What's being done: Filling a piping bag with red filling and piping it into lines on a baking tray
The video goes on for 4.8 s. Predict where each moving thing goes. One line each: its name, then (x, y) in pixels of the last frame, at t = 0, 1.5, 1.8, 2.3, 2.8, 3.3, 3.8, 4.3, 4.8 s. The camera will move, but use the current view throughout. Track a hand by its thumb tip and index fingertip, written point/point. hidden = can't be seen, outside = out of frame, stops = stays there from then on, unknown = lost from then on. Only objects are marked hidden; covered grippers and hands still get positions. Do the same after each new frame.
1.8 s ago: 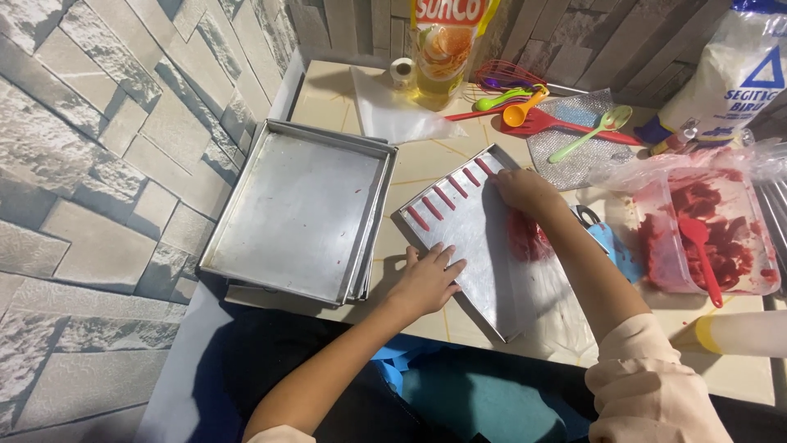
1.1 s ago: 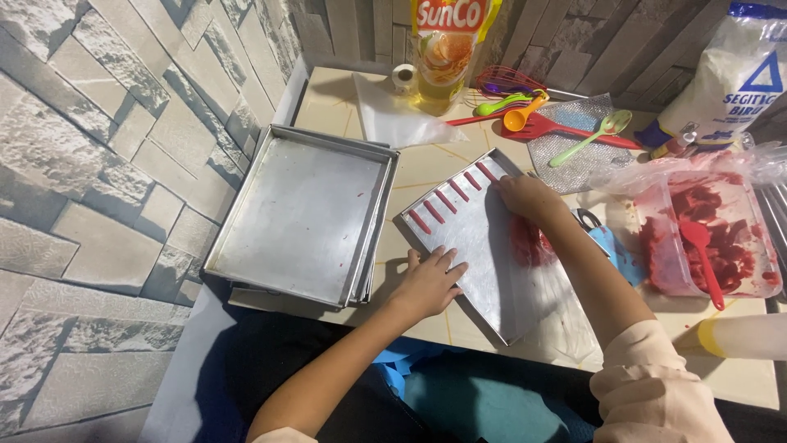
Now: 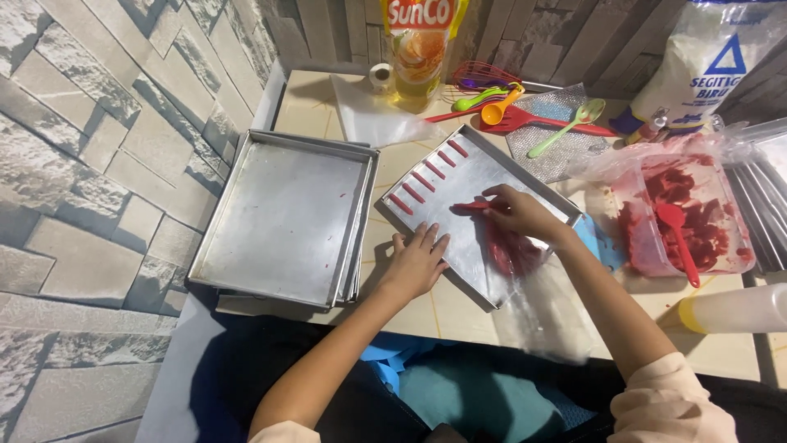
clear piping bag with red filling: (516, 256) (552, 247) (545, 232) (544, 235) (545, 233) (529, 244) (496, 245) stops
blue plastic dough scraper: (599, 242) (599, 242) (599, 242) (599, 242) (599, 242) (599, 242) (595, 247) (590, 217) (516, 201)
left hand: (447, 262)/(448, 237) (450, 264)/(450, 238) (449, 263)/(450, 237) (448, 264)/(449, 238) (449, 264)/(450, 240) (448, 263)/(449, 239) (441, 255)/(451, 235) (465, 317)/(483, 273) (466, 299)/(470, 276)
right hand: (486, 215)/(486, 195) (485, 230)/(492, 224) (506, 240)/(516, 200) (504, 222)/(514, 212) (502, 216)/(509, 209) (504, 210)/(516, 205) (577, 245)/(598, 203) (588, 208)/(599, 199) (517, 196)/(527, 192)

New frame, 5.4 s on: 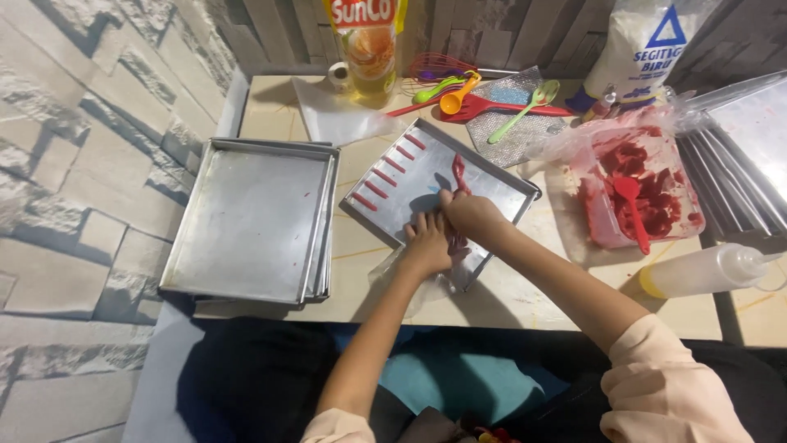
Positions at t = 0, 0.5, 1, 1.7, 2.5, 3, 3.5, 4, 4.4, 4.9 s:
clear piping bag with red filling: (454, 236) (444, 238) (441, 237) (445, 245) (442, 233) (443, 230) (443, 222) (444, 231) stops
blue plastic dough scraper: (440, 193) (449, 200) (433, 206) (429, 214) (437, 202) (437, 194) (430, 185) (434, 196) (437, 206) (427, 202)
left hand: (466, 249)/(444, 213) (456, 248)/(442, 207) (432, 240)/(437, 218) (432, 247)/(434, 226) (438, 245)/(433, 223) (452, 225)/(437, 219) (448, 224)/(434, 218) (445, 232)/(433, 214) (434, 240)/(432, 223) (434, 238)/(435, 222)
right hand: (461, 211)/(453, 194) (470, 203)/(460, 181) (458, 214)/(450, 204) (453, 215)/(442, 203) (454, 207)/(443, 185) (451, 189)/(444, 182) (447, 182)/(441, 179) (461, 206)/(454, 196) (460, 204)/(454, 199) (450, 202)/(445, 196)

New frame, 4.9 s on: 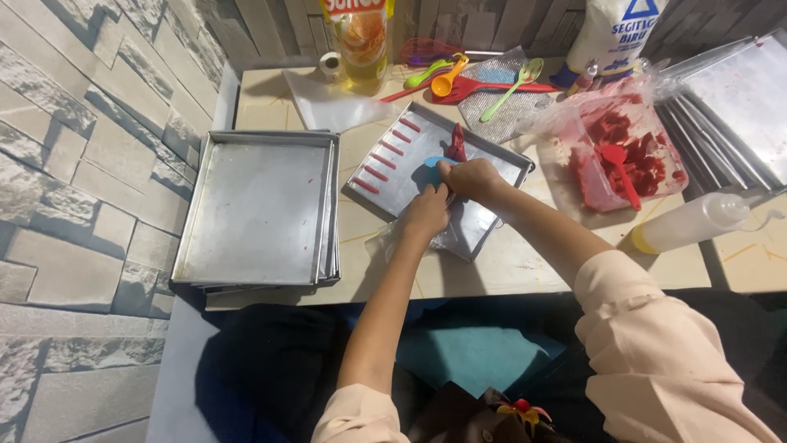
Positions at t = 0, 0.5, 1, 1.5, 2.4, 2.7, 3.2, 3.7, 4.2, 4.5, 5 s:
metal baking tray with red piped lines: (439, 180) (439, 180) (439, 180) (439, 180) (439, 180) (439, 180) (441, 179) (421, 157) (426, 160) (433, 159) (446, 157)
clear piping bag with red filling: (450, 201) (444, 192) (447, 188) (460, 188) (493, 186) (499, 204) (525, 200) (507, 196) (494, 224) (492, 232) (494, 236)
blue plastic dough scraper: (438, 164) (436, 157) (453, 142) (553, 176) stops
left hand: (442, 208)/(441, 193) (441, 205)/(442, 196) (443, 214)/(435, 194) (479, 227)/(472, 200) (527, 253)/(521, 212) (447, 249)/(442, 244) (427, 236)/(408, 226) (409, 242)/(412, 209) (394, 244)/(396, 212) (392, 231)/(389, 199) (391, 213)/(376, 181)
right hand: (454, 173)/(450, 167) (458, 175)/(449, 160) (496, 161)/(464, 136) (489, 157)/(491, 135) (436, 153)/(444, 145) (431, 196)/(441, 184) (464, 184)/(490, 169) (437, 188)/(452, 174) (419, 196)/(436, 199) (419, 193)/(431, 200) (429, 197)/(437, 187)

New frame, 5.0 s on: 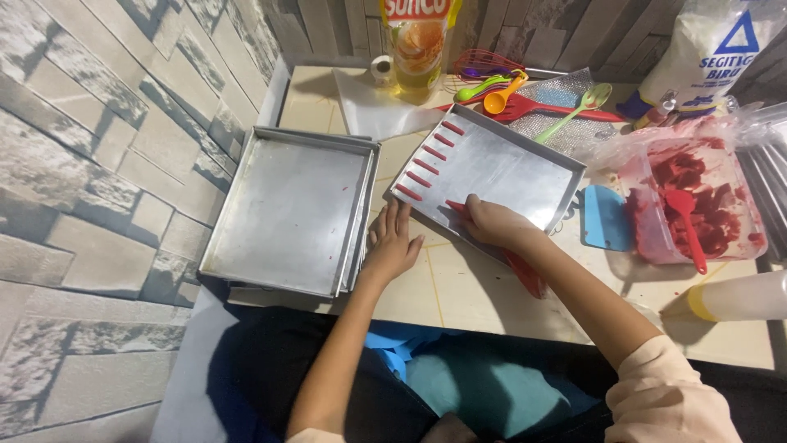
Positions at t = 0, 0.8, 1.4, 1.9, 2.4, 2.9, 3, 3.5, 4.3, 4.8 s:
clear piping bag with red filling: (528, 274) (520, 284) (522, 273) (517, 277) (512, 289) (512, 284) stops
left hand: (420, 235)/(408, 200) (399, 178)/(402, 175) (402, 164)/(407, 159) (405, 168)/(408, 162) stops

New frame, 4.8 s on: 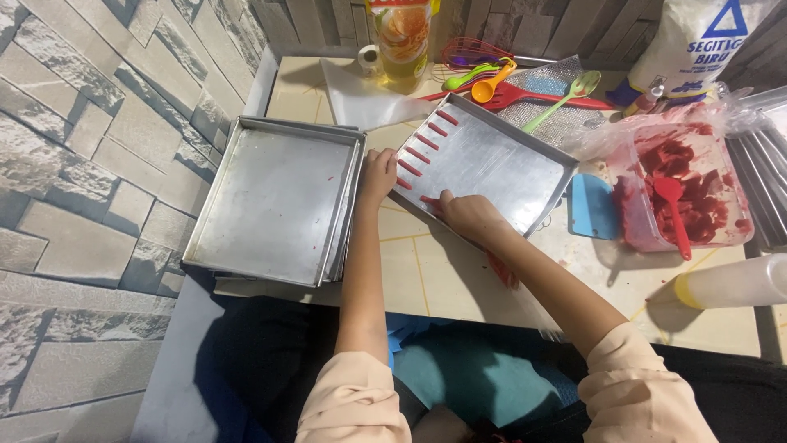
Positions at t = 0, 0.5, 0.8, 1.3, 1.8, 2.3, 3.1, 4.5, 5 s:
right hand: (436, 213)/(451, 206) (435, 214)/(452, 207) (436, 215)/(453, 208) (439, 215)/(452, 207) (439, 214)/(453, 208) (444, 215)/(455, 210) (444, 215)/(455, 210) (449, 217)/(457, 214) (452, 218)/(458, 215)

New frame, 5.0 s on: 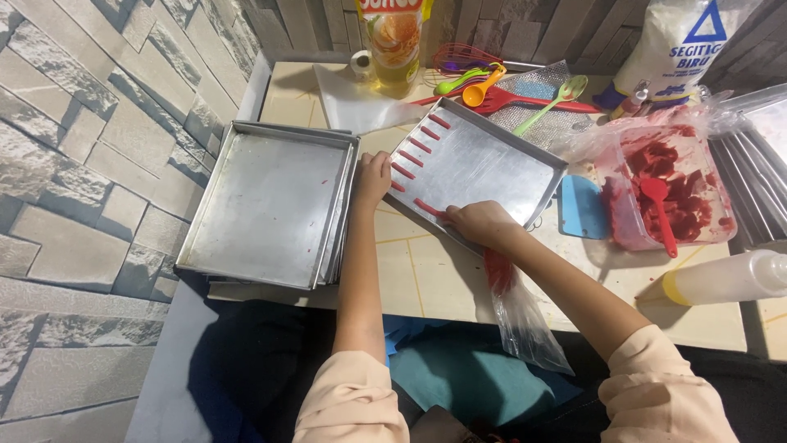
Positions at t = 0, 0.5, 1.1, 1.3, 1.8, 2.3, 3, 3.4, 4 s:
clear piping bag with red filling: (500, 273) (499, 272) (497, 263) (503, 257) (501, 260) (535, 238) (542, 225) (535, 225) (532, 224)
right hand: (447, 221)/(453, 218) (447, 222)/(453, 220) (471, 208)/(477, 206) (471, 195)/(470, 193) (477, 193)/(479, 198) (479, 186)/(495, 191) (445, 178)/(457, 190) (448, 192)/(458, 189) (438, 190)/(457, 191)

